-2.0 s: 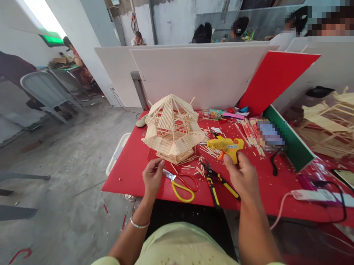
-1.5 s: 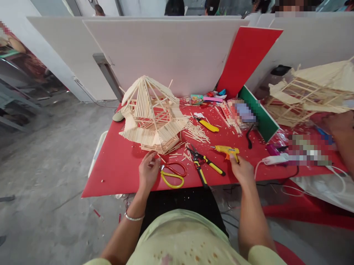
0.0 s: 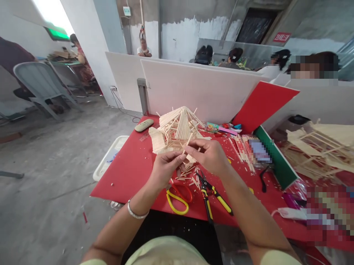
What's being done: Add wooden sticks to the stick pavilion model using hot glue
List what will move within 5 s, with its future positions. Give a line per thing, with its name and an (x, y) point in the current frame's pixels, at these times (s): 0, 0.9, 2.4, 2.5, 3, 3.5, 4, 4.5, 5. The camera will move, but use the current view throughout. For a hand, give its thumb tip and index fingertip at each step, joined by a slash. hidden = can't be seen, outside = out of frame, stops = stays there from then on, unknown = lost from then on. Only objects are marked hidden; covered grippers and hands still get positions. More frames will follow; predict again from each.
yellow hot glue gun: (251, 191) hidden hidden hidden (248, 191) (242, 149) (210, 99) (191, 110) (196, 99)
thin wooden stick: (188, 144) (175, 131) (178, 127) (177, 127) (179, 128) (177, 128) (176, 126) (172, 129) (175, 126)
left hand: (186, 155)/(187, 156) (178, 134)/(177, 139) (178, 132)/(177, 138) (178, 132)/(178, 138) (180, 134)/(178, 137) (177, 133)/(177, 138) (176, 134)/(175, 139) (173, 135)/(173, 140) (174, 133)/(173, 137)
right hand: (185, 147)/(185, 153) (192, 141)/(190, 141) (197, 142)/(194, 141) (198, 142)/(194, 141) (252, 189)/(252, 189) (242, 162)/(241, 155) (204, 116)/(217, 99) (200, 123)/(205, 109) (202, 113)/(212, 100)

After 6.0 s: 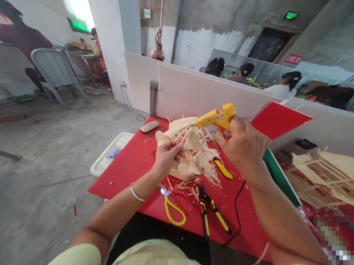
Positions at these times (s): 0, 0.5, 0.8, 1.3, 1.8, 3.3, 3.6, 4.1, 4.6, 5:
yellow hot glue gun: (219, 118) (220, 118) (221, 119) (220, 119) (210, 129) (216, 119) (217, 119) (220, 119) (215, 121) (212, 122)
right hand: (220, 130)/(229, 117) (221, 130)/(231, 117) (221, 131)/(231, 119) (222, 132)/(230, 118) (216, 139)/(220, 128) (221, 132)/(226, 117) (221, 131)/(227, 117) (222, 131)/(230, 118) (218, 131)/(225, 119) (217, 133)/(223, 120)

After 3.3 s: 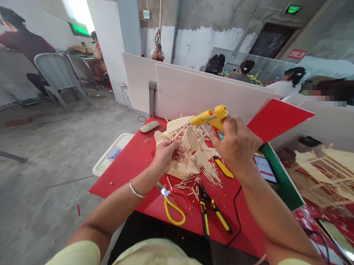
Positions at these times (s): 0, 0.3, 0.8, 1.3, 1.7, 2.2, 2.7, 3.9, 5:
yellow hot glue gun: (212, 118) (213, 117) (216, 117) (210, 119) (208, 121) (211, 119) (215, 119) (207, 122) (241, 146)
left hand: (184, 141)/(181, 146) (184, 142)/(181, 146) (183, 141)/(180, 145) (184, 141)/(181, 146) (184, 141)/(182, 146) (184, 142)/(182, 146) (183, 141)/(181, 147) (183, 141)/(181, 147) (177, 167)/(179, 166)
right hand: (218, 131)/(222, 115) (217, 129)/(223, 115) (218, 129)/(226, 116) (214, 129)/(221, 117) (213, 131)/(219, 118) (215, 132)/(222, 119) (218, 131)/(225, 118) (214, 133)/(218, 119) (240, 161)/(254, 152)

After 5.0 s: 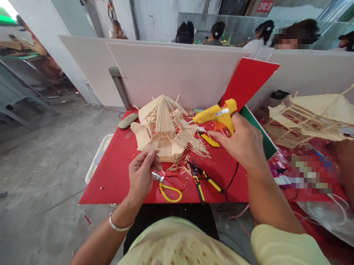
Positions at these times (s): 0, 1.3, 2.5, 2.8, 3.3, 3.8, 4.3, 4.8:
yellow hot glue gun: (219, 115) (230, 166) stops
thin wooden stick: hidden hidden (151, 131) (151, 123) (153, 121) (154, 120) (148, 129) (187, 169)
left hand: (154, 153)/(158, 152) (197, 161)/(196, 173) (155, 143)/(159, 143) (150, 131)/(154, 137) (154, 127)/(158, 136) (155, 126)/(157, 135) (149, 142)/(153, 144) (189, 171)/(189, 170)

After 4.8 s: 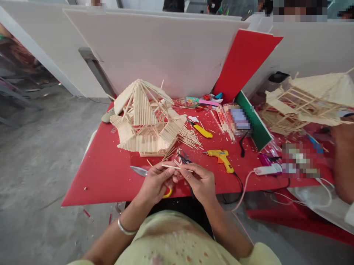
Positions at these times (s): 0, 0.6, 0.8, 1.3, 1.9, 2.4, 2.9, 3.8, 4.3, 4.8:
black and yellow snips: (185, 160) (185, 160) (185, 160) (186, 166) (202, 175) (212, 175) (200, 171) (209, 168) stops
thin wooden stick: (172, 166) (132, 171) (122, 175) (149, 175) (173, 172) (181, 169) (178, 167) (168, 168) (169, 169) (174, 169)
left hand: (174, 168)/(175, 166) (134, 172)/(139, 169) (124, 175)/(129, 172) (150, 174)/(153, 174) (176, 171)/(177, 174) (185, 168)/(185, 171) (181, 160)/(178, 162) (168, 164)/(166, 163) (172, 163)/(173, 165) (177, 166)/(178, 168)
right hand: (184, 170)/(181, 167) (156, 182)/(152, 170) (156, 181)/(150, 170) (187, 189)/(185, 166) (210, 192)/(209, 169) (214, 192)/(209, 171) (203, 181)/(208, 165) (186, 161)/(186, 160) (181, 166)/(176, 167) (178, 163)/(178, 157)

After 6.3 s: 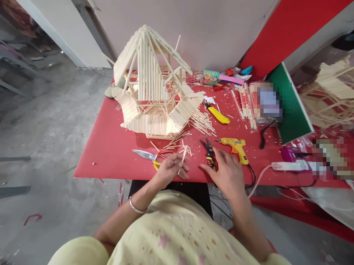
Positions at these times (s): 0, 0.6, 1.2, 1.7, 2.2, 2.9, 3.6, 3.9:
black and yellow snips: (211, 155) (213, 160) (208, 167) (201, 166) (201, 169) (198, 171) (194, 168) (193, 168)
thin wooden stick: (183, 160) (182, 156) (185, 153) (188, 150) (190, 148) (190, 148) (188, 147) (187, 147)
left hand: (187, 162)/(185, 161) (184, 160)/(184, 158) (188, 153)/(188, 155) unknown
right hand: (203, 164)/(214, 148) (216, 173)/(222, 156) (212, 187)/(208, 162) (210, 185)/(209, 159) (206, 187)/(207, 162) (200, 189)/(200, 165) (197, 190)/(200, 164) (195, 191)/(199, 164)

